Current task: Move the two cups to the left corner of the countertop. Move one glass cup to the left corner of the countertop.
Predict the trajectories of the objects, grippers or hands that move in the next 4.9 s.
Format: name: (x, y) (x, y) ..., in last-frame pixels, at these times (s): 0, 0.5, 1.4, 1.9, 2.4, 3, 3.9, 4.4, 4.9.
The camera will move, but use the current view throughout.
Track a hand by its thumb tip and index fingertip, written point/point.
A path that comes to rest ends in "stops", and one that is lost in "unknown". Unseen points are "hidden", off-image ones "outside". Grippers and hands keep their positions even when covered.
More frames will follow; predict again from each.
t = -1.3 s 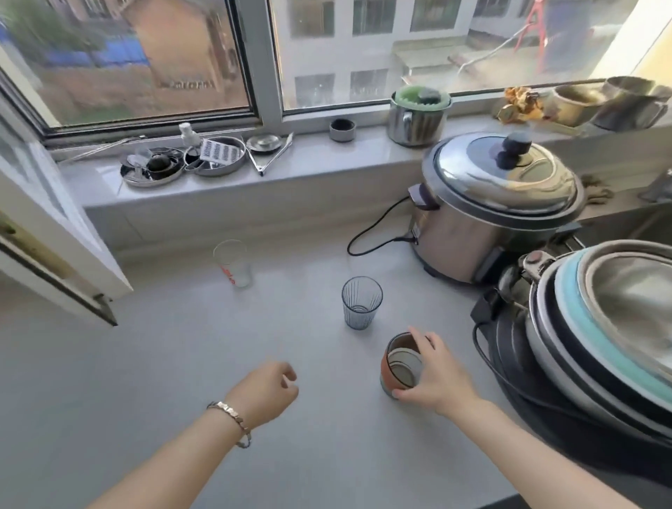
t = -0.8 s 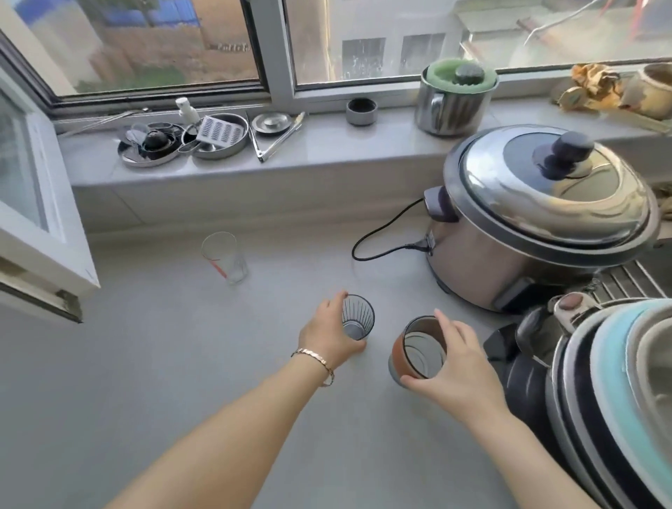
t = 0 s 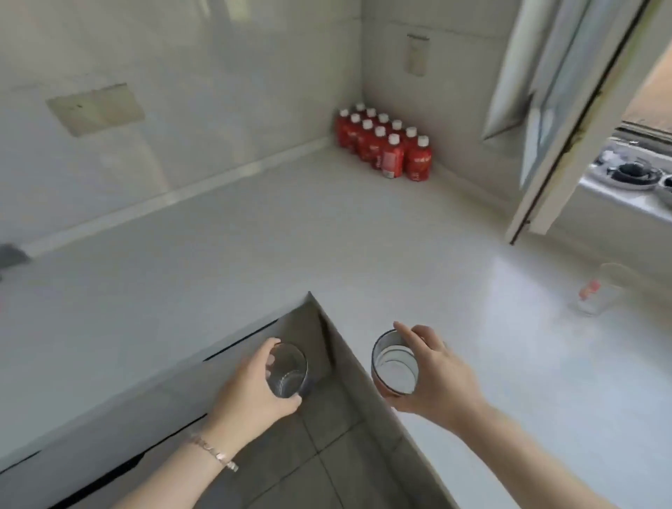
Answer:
ribbed gray glass: (286, 370) outside outside outside outside hidden hidden hidden hidden
smoky glass with orange band: (396, 366) (75, 403) outside outside outside outside stops
left hand: (303, 399)/(284, 342) outside outside outside outside outside (382, 297)/(381, 301) (492, 294)/(489, 295) (479, 277)/(480, 276)
right hand: (380, 393)/(392, 317) (21, 455)/(41, 356) outside outside outside (34, 351)/(68, 337) (494, 438)/(519, 432) (622, 371)/(640, 370) (584, 278)/(613, 268)

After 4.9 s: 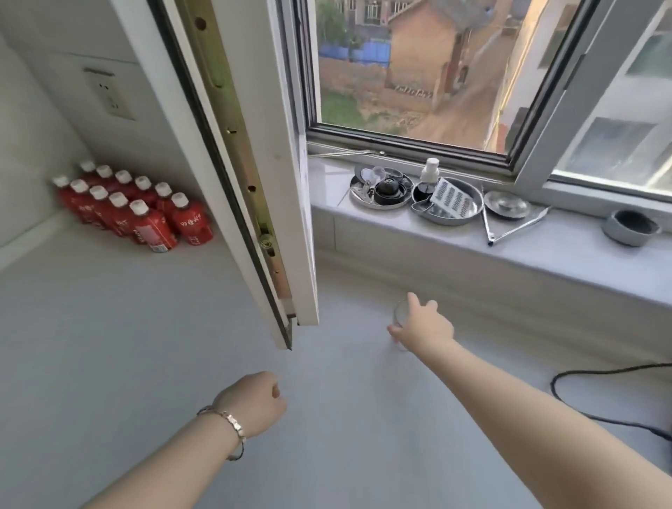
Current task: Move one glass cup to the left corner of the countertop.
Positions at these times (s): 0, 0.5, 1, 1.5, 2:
clear glass with red print: (404, 324) (327, 423) outside hidden hidden
left hand: (280, 392)/(278, 397) (171, 494)/outside unknown
right hand: (389, 322)/(409, 296) (327, 437)/(309, 392) outside unknown

